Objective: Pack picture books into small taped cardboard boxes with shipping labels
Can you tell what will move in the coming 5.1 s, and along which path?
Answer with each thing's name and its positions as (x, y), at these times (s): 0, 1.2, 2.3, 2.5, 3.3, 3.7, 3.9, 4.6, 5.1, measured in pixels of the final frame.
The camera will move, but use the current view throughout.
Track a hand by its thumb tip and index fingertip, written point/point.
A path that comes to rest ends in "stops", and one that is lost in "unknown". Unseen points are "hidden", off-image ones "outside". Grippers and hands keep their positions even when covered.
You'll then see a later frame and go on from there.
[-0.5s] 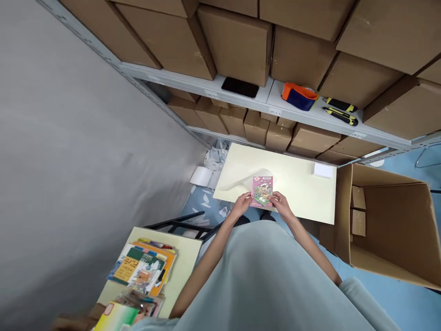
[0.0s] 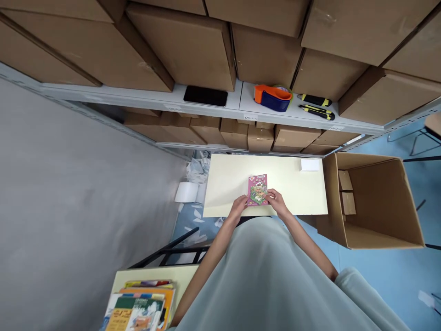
pink picture book: (258, 190) (248, 186) (243, 193) (246, 195) (249, 188) (248, 192) (246, 190) (242, 182) (246, 187)
right hand: (263, 195)/(267, 195) (254, 190)/(259, 193) (255, 198)/(258, 192) (257, 200)/(260, 195) (248, 198)/(250, 190) (255, 194)/(254, 188) (254, 191)/(255, 186) (237, 192)/(241, 185) (249, 190)/(248, 186)

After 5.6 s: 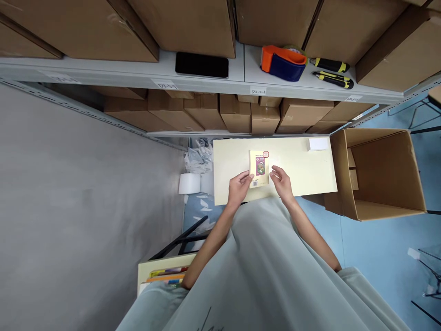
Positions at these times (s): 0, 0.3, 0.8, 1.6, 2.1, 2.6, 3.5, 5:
pink picture book: (260, 168) (262, 167) (263, 173) (265, 181) (248, 170) (225, 154) (224, 150) (224, 150)
translucent bubble wrap strip: (235, 168) (235, 168) (235, 168) (235, 168) (235, 168) (235, 168) (239, 173) (270, 174)
left hand: (256, 175)/(255, 172) (265, 181)/(262, 173) (252, 180)/(251, 176) (249, 179)/(250, 180) (239, 179)/(239, 171) (216, 165)/(216, 159) (213, 179)/(211, 176) (243, 183)/(243, 185)
right hand: (267, 173)/(270, 167) (259, 174)/(260, 170) (266, 177)/(263, 173) (270, 178)/(270, 173) (258, 177)/(259, 169) (232, 159)/(233, 156) (267, 166)/(268, 166) (318, 175)/(318, 175)

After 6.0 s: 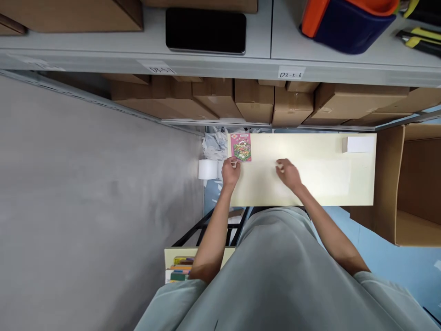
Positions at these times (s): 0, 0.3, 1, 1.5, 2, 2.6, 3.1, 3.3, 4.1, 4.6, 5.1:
pink picture book: (241, 147) (241, 146) (266, 142) (314, 181) (332, 175) (332, 171) (331, 172) (334, 172) (339, 175) (324, 174) (316, 173)
translucent bubble wrap strip: (289, 181) (291, 176) (291, 176) (291, 176) (291, 176) (291, 176) (294, 175) (296, 175) (292, 178) (283, 176) (277, 175)
left hand: (238, 163)/(237, 159) (235, 154)/(232, 150) (256, 146)/(256, 145) (305, 183)/(303, 183) (321, 180)/(322, 180) (320, 177)/(322, 176) (324, 177)/(321, 171) (326, 178)/(326, 171) (338, 177)/(334, 178) (313, 175)/(313, 177) (304, 175)/(305, 175)
right hand: (279, 167)/(277, 162) (249, 166)/(243, 161) (273, 154)/(278, 146) (323, 188)/(321, 188) (342, 179)/(340, 180) (344, 177)/(341, 176) (346, 175)/(342, 177) (347, 175)/(345, 176) (339, 181)/(338, 183) (332, 180)/(329, 178) (326, 178)/(324, 175)

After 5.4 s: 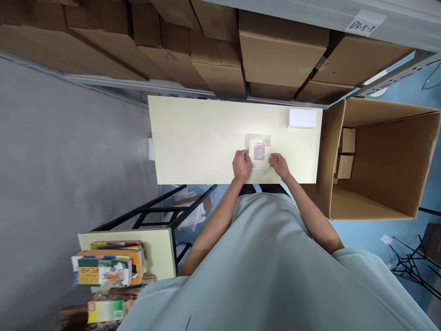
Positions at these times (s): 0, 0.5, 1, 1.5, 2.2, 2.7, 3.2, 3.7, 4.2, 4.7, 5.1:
pink picture book: (259, 153) (259, 154) (248, 154) (234, 153) (235, 154) (248, 157) (273, 157) (255, 155) (249, 155) (244, 155) (244, 155)
translucent bubble wrap strip: (214, 154) (214, 154) (206, 156) (200, 156) (201, 156) (204, 157) (219, 157) (210, 157) (207, 157) (188, 157) (188, 157)
left hand: (246, 156)/(250, 153) (248, 156)/(249, 152) (247, 158)/(249, 157) (225, 158)/(227, 157) (224, 158)/(227, 154) (237, 160)/(238, 155) (269, 165)/(268, 158) (251, 160)/(251, 156) (241, 163)/(242, 161) (232, 102)/(241, 94) outside
right hand: (269, 158)/(270, 156) (267, 156)/(269, 156) (249, 158)/(253, 157) (233, 161)/(235, 160) (242, 156)/(246, 156) (254, 157)/(259, 159) (279, 156)/(282, 158) (262, 159)/(260, 159) (256, 163)/(255, 159) (268, 105)/(265, 101) outside

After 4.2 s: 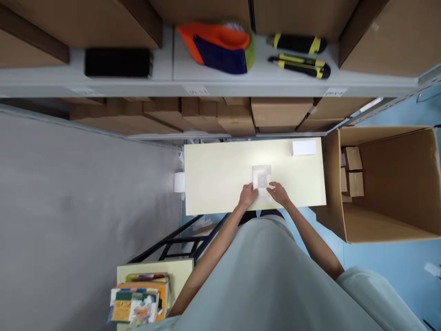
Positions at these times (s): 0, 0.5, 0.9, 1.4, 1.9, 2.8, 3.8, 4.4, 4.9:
translucent bubble wrap strip: (228, 188) (216, 190) stops
yellow and black utility knife: (301, 65) (301, 65) (301, 65) (292, 59) (273, 149) (255, 180) stops
left hand: (256, 190)/(256, 188) (248, 148)/(255, 141) (242, 96)/(249, 84) (242, 100)/(252, 90) (239, 168)/(243, 163) (242, 176)/(240, 178) (232, 182)/(232, 178) (236, 183)/(234, 172) (238, 184)/(235, 173)
right hand: (268, 188)/(267, 185) (275, 147)/(272, 143) (278, 78)/(275, 67) (297, 75)/(294, 69) (274, 156)/(275, 147) (255, 185)/(258, 180) (253, 188)/(256, 184) stops

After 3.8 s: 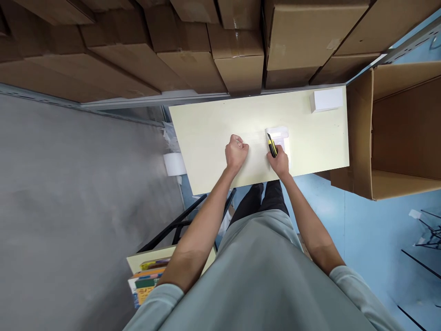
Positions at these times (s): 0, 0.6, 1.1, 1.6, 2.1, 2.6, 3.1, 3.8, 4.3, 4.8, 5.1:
yellow and black utility knife: (271, 145) (272, 146) (271, 146) (271, 146) (265, 137) (265, 142) (268, 163) (293, 183) (286, 152) (282, 149) (286, 151)
left hand: (243, 147)/(243, 143) (248, 148)/(244, 136) (251, 149)/(244, 137) (252, 150)/(247, 137) (257, 144)/(256, 132) (258, 143)/(256, 131) (259, 144)/(256, 131) (256, 151)/(251, 137) (252, 150)/(248, 143) (252, 154)/(248, 143) (253, 157)/(249, 144)
right hand: (269, 153)/(271, 149) (269, 153)/(272, 150) (269, 153)/(271, 150) (267, 151)/(271, 148) (265, 144)/(267, 131) (266, 148)/(266, 138) (271, 172)/(269, 159) (293, 189)/(292, 175) (287, 159)/(286, 148) (284, 156)/(283, 146) (287, 157)/(288, 147)

